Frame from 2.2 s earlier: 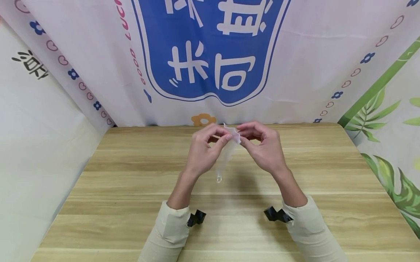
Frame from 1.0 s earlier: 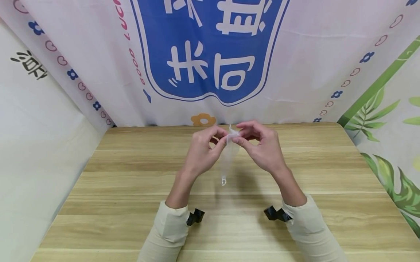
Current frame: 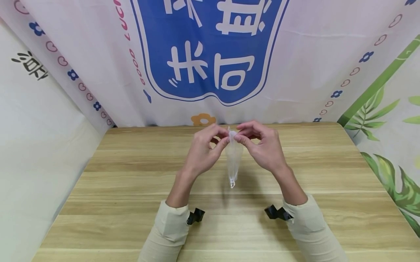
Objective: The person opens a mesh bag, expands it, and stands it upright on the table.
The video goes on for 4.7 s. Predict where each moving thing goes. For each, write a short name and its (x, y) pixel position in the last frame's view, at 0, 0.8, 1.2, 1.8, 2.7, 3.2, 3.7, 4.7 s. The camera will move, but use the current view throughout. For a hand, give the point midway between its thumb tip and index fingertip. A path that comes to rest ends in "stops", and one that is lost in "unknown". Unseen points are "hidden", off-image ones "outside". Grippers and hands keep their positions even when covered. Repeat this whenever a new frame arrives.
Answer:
small white mesh drawstring bag: (233, 156) (237, 160) (237, 159) (240, 160) (241, 161) (241, 159) (233, 152) (229, 153)

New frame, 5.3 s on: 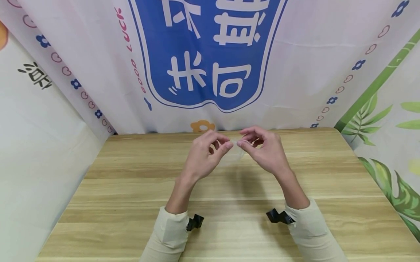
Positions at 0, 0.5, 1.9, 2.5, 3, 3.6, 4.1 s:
small white mesh drawstring bag: (232, 154) (229, 155) (234, 150) (235, 148) stops

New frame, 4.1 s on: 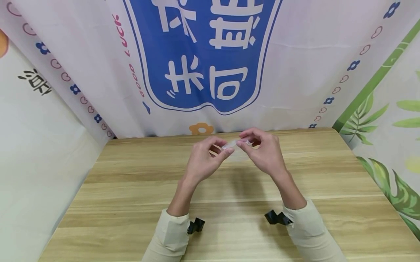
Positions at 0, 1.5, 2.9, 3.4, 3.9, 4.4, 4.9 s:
left hand: (224, 148) (216, 143) (220, 147) (223, 148) stops

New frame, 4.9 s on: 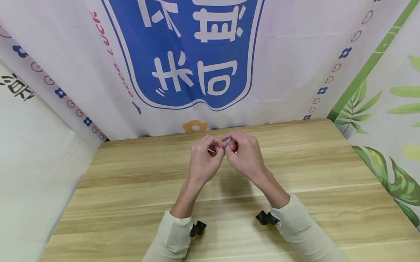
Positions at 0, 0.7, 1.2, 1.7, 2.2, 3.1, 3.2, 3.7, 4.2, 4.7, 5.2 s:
left hand: (216, 147) (211, 146) (210, 146) (208, 143) (213, 144) (212, 146) (213, 146) (214, 146) (211, 144) (213, 143) (207, 141)
right hand: (220, 143) (225, 137) (225, 138) (226, 136) (226, 137) (221, 140) stops

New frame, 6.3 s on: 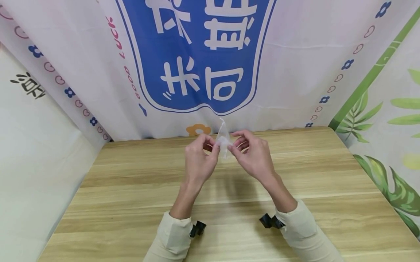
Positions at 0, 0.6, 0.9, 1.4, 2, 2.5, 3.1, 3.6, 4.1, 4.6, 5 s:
small white mesh drawstring bag: (224, 142) (233, 138) (227, 130) (226, 124) (222, 126) (227, 124) (222, 123) (221, 123) (222, 126) (225, 130) (224, 133)
left hand: (211, 144) (219, 146) (215, 145) (215, 141) (202, 137) (211, 137) (210, 138) (208, 140) (211, 141) (214, 144) (214, 144)
right hand: (224, 142) (232, 135) (232, 132) (236, 134) (230, 137) (236, 134) (234, 133) (233, 135) (230, 136) (231, 133) (228, 135)

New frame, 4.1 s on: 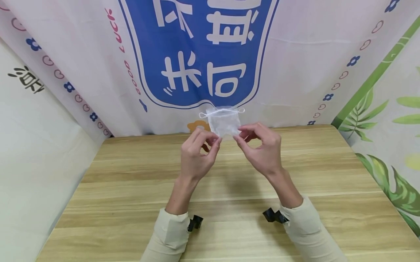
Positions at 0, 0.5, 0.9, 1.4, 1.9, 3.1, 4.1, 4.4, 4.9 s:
small white mesh drawstring bag: (224, 123) (227, 128) (226, 130) (227, 131) (226, 132) (231, 128) (229, 134) (229, 141) (231, 158)
left hand: (212, 139) (216, 142) (215, 141) (215, 138) (213, 137) (212, 135) (210, 135) (214, 140) (214, 151)
right hand: (232, 133) (233, 131) (230, 133) (228, 135) (227, 135) (241, 127) (237, 130) (233, 137) (233, 151)

